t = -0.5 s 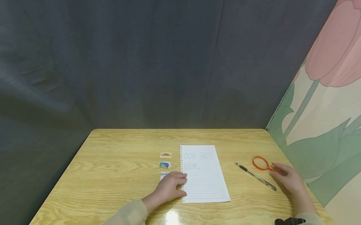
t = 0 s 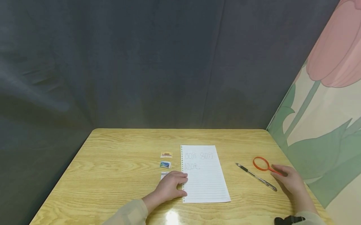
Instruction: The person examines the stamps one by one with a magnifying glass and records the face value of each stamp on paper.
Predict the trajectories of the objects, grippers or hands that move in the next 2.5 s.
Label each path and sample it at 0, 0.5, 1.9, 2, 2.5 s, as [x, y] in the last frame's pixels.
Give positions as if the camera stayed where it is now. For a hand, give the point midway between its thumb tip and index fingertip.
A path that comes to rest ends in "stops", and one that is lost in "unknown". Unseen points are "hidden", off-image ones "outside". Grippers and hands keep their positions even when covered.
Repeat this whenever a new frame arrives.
orange magnifying glass: [269, 168] [269, 168] [270, 168] [270, 168] [253, 156]
left hand: [192, 187] [187, 172] [168, 154] stops
right hand: [276, 169] [275, 169] [277, 171] [278, 170] [260, 158]

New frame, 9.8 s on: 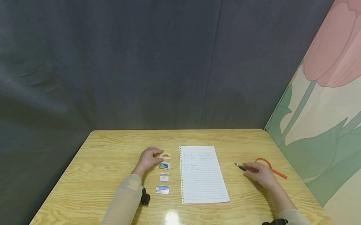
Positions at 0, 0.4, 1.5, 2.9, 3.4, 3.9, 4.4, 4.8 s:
black and clear pen: [254, 176] [254, 175] [252, 174] [237, 163] [227, 155] [224, 158] [222, 157] [221, 158]
left hand: [167, 155] [167, 155] [167, 155] [197, 174] [199, 185] [199, 188] stops
right hand: [247, 169] [247, 170] [245, 168] [228, 159] [220, 158] [215, 162] stops

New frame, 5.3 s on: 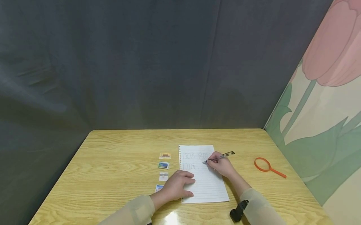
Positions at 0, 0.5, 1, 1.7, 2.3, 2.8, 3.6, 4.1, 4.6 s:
black and clear pen: [219, 157] [219, 161] [220, 161] [224, 159] [222, 160] [224, 161] [222, 159] [226, 159] [225, 160]

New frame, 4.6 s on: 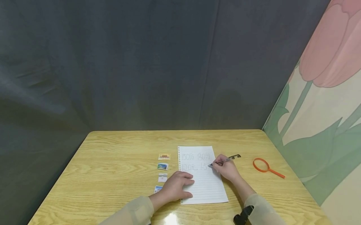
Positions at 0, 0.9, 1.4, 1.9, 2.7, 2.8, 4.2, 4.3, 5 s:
black and clear pen: [225, 161] [225, 159] [228, 159] [230, 160] [231, 160] [231, 161] [234, 163] stops
right hand: [218, 164] [219, 162] [222, 162] [224, 162] [225, 164] [224, 163] [227, 167] [228, 167] [226, 162]

